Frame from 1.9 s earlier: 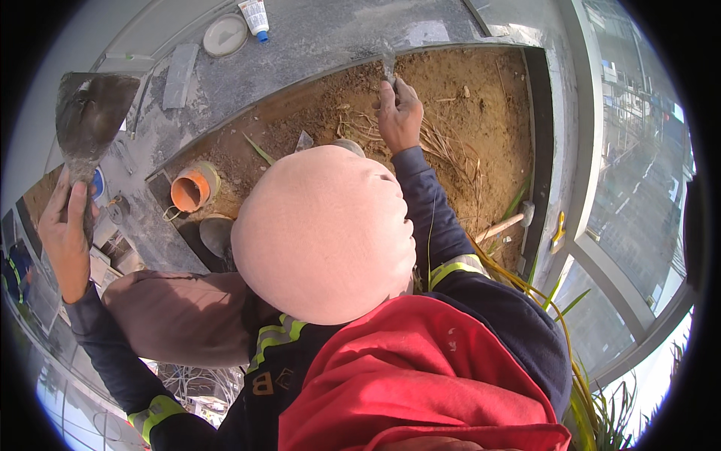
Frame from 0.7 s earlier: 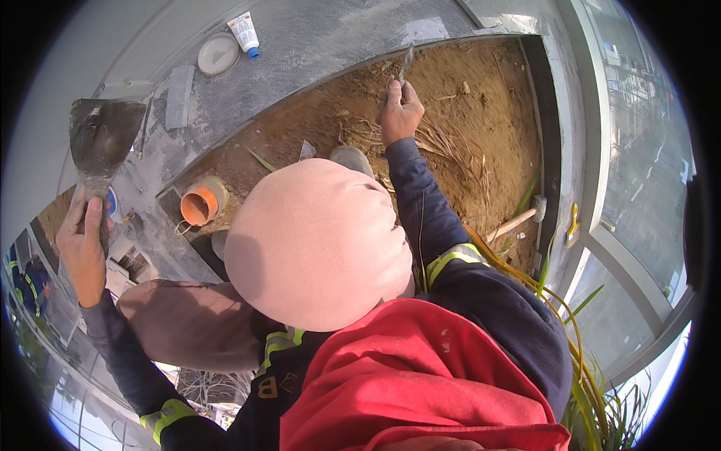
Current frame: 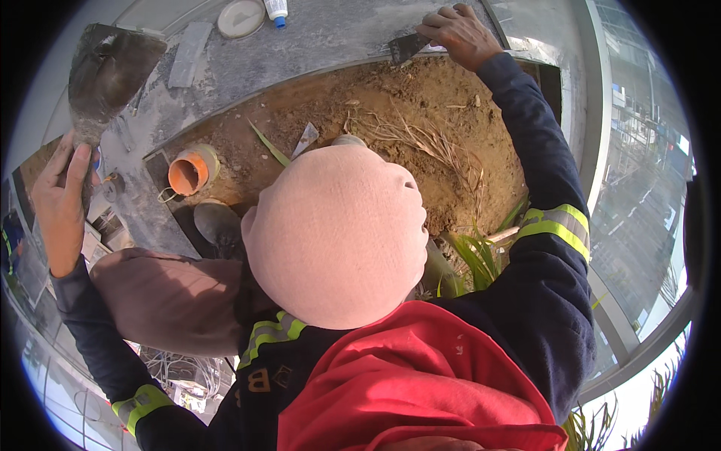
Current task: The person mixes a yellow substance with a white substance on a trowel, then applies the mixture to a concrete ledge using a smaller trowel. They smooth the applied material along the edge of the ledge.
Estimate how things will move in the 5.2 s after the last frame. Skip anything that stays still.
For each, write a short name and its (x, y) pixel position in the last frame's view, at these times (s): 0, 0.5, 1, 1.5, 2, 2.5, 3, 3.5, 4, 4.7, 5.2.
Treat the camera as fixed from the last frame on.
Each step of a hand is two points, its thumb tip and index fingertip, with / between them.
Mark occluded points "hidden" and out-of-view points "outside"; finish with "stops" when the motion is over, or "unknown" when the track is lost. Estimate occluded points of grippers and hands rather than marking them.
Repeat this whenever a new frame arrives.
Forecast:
wide metal trowel: (98, 107) (109, 103) (109, 101) (87, 110) (96, 100) (101, 97) (100, 99) (104, 98) (107, 90) (101, 102) (99, 102)
small narrow trowel: (419, 42) (478, 40) (458, 87) (406, 69) (378, 91) (434, 60) (453, 42) (500, 41) (485, 94) (463, 69) (412, 64)
left hand: (84, 149)/(78, 133) (92, 143)/(86, 128) (93, 142)/(94, 123) (73, 153)/(74, 137) (79, 144)/(78, 126) (83, 141)/(80, 124) (85, 141)/(83, 124) (87, 143)/(85, 127) (90, 132)/(94, 121) (87, 139)/(92, 126) (83, 140)/(90, 131)
right hand: (438, 40)/(423, 31) (496, 41)/(486, 28) (460, 92)/(448, 87) (398, 79)/(397, 75) (378, 103)/(379, 96) (452, 66)/(445, 50) (474, 44)/(459, 31) (518, 47)/(507, 34) (488, 97)/(476, 92) (462, 71)/(461, 68) (423, 58)/(423, 55)

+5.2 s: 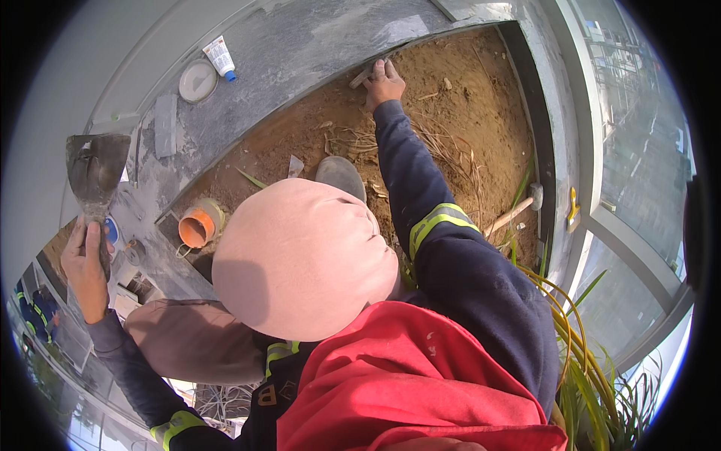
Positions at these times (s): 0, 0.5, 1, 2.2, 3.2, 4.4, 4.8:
small narrow trowel: (372, 69) (453, 67) (454, 49) (434, 51) (459, 74) (391, 82) (452, 56)
right hand: (379, 61)/(380, 56) (450, 79)/(457, 74) (448, 52)/(461, 62) (444, 60)/(439, 45) (461, 86)/(468, 74) (395, 81)/(394, 78) (455, 57)/(451, 55)

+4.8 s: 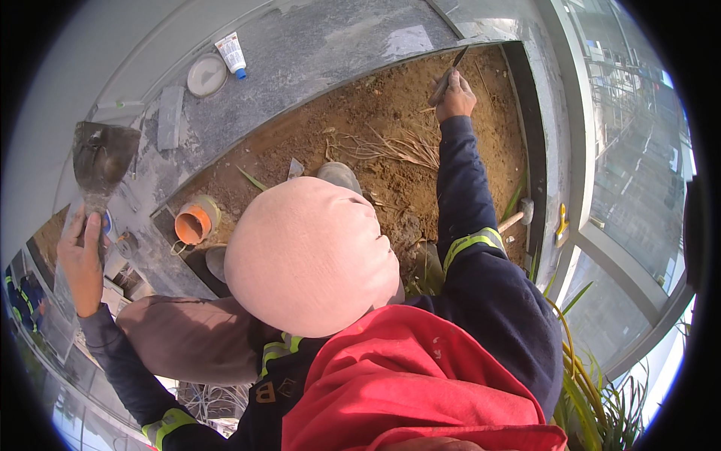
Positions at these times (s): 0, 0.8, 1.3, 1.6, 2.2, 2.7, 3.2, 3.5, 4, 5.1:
wide metal trowel: (99, 180) (102, 180) (100, 182) (101, 177) (101, 177) (98, 182) (101, 172) (97, 175) (88, 226) (160, 259)
small narrow trowel: (452, 70) (431, 91) (450, 64) (400, 74) (469, 68) (448, 66) (371, 93) (344, 121) (345, 74) hidden
left hand: (93, 214)/(91, 203) (96, 214)/(95, 203) (93, 217)/(91, 205) (95, 211)/(93, 198) (94, 213)/(91, 202) (93, 215)/(92, 199) (95, 206)/(95, 192) (93, 210)/(92, 198) (103, 247)/(89, 237) (187, 277)/(181, 274)
right hand: (454, 72)/(450, 69) (433, 96)/(429, 92) (443, 70)/(449, 74) (391, 86)/(399, 90) (468, 72)/(464, 75) (442, 68)/(442, 65) (363, 103)/(373, 92) (342, 134)/(348, 115) (341, 89)/(337, 84) (98, 127)/(89, 111)

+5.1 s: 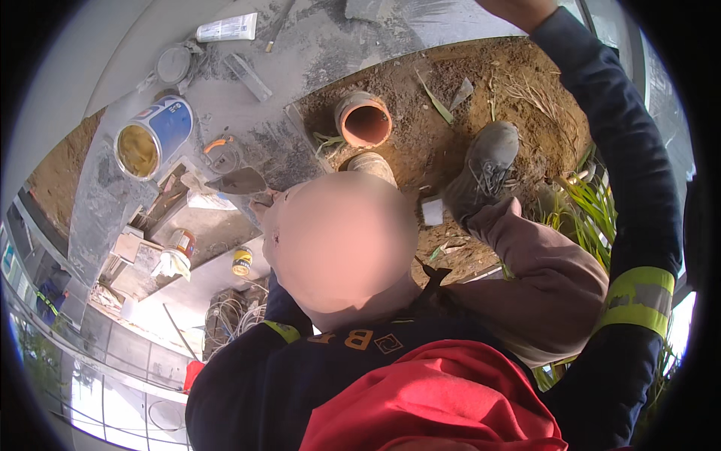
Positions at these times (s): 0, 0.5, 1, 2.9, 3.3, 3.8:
wide metal trowel: (241, 183) (215, 192) (212, 158) (590, 247) (543, 117) (547, 148)
small narrow trowel: hidden hidden (548, 83) (509, 53) (499, 35) (475, 27)
left hand: (286, 200)/(270, 199) (278, 213)/(263, 210) (282, 206)/(266, 200) (545, 341)/(538, 245) (497, 232)/(476, 128) (519, 237)/(489, 136)
right hand: outside outside (589, 75)/(572, 53) (512, 61)/(503, 47) (504, 43)/(496, 30) (472, 32)/(470, 25)

